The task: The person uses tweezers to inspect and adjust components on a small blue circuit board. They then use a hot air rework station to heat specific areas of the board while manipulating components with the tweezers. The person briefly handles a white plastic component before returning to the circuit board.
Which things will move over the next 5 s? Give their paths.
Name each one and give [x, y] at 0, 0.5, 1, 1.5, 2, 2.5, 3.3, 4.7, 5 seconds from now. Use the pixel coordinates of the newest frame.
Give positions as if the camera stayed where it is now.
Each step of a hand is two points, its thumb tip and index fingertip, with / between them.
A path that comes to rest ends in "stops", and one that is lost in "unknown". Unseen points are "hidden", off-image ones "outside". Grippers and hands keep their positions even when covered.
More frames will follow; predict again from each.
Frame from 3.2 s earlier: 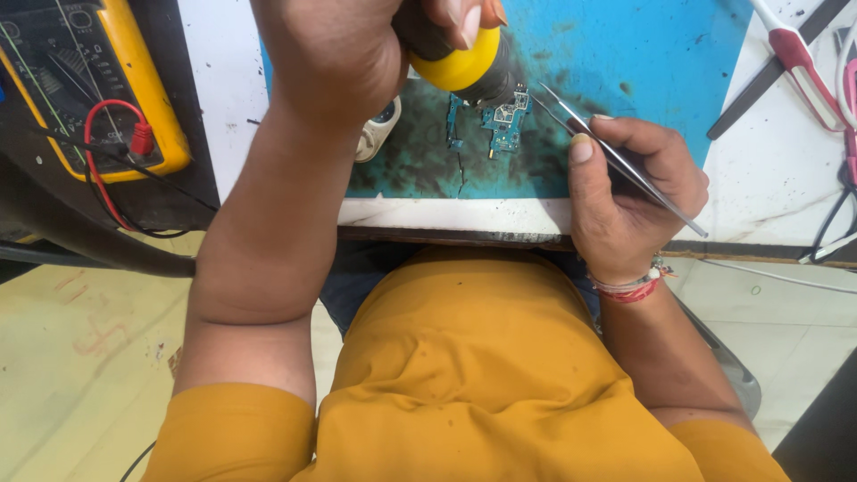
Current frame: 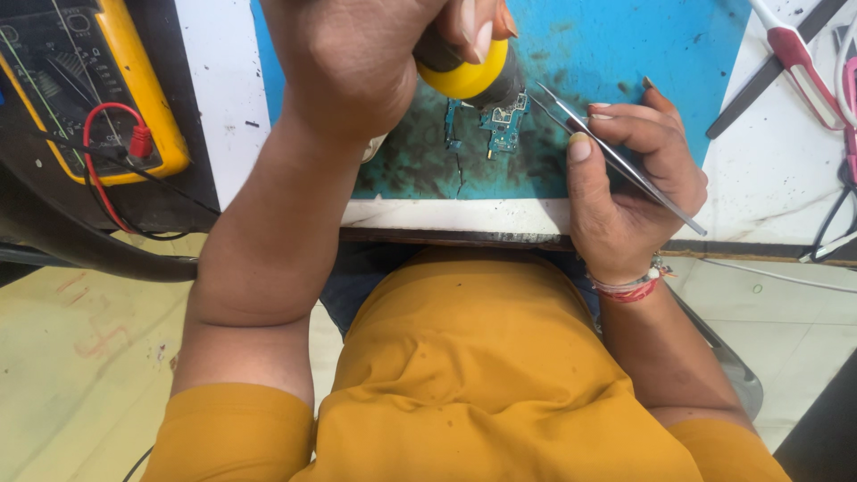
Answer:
yellow and black hot air gun: [459, 62] [459, 64] [459, 67] [459, 70] [227, 256] hidden hidden hidden hidden
small blue circuit board: [501, 122] [501, 122] [501, 122] [501, 122] [501, 122] [501, 122] [501, 122] [485, 97] [486, 93]
right hand: [581, 135]/[601, 127] [577, 136]/[599, 129] [575, 135]/[595, 127] [579, 132]/[599, 125] [580, 147]/[598, 138] [583, 152]/[596, 148] [590, 148]/[609, 133] [578, 155]/[594, 139] [577, 157]/[594, 139]

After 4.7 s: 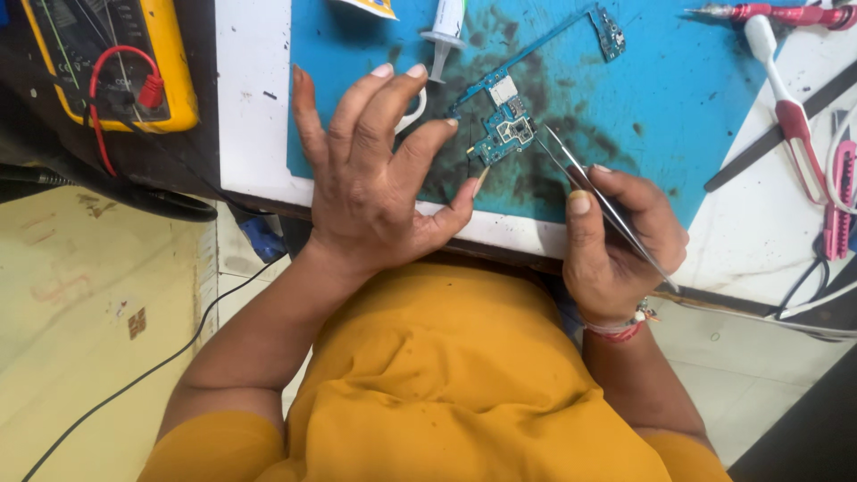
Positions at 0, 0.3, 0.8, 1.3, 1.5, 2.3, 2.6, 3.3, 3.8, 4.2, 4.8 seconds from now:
left hand: [467, 180]/[439, 132] [497, 168]/[459, 101] [491, 164]/[456, 100] [486, 170]/[468, 98] [484, 169]/[466, 111] [472, 176]/[475, 140] [478, 174]/[475, 137] [475, 173]/[475, 138] [476, 172]/[476, 138] [475, 172]/[475, 140] [485, 170]/[477, 139]
right hand: [584, 192]/[600, 179] [582, 193]/[600, 180] [578, 191]/[596, 181] [577, 190]/[595, 181] [578, 191]/[595, 181] [570, 188]/[589, 180] [569, 187]/[589, 179] [571, 191]/[591, 184] [561, 189]/[583, 183] stops

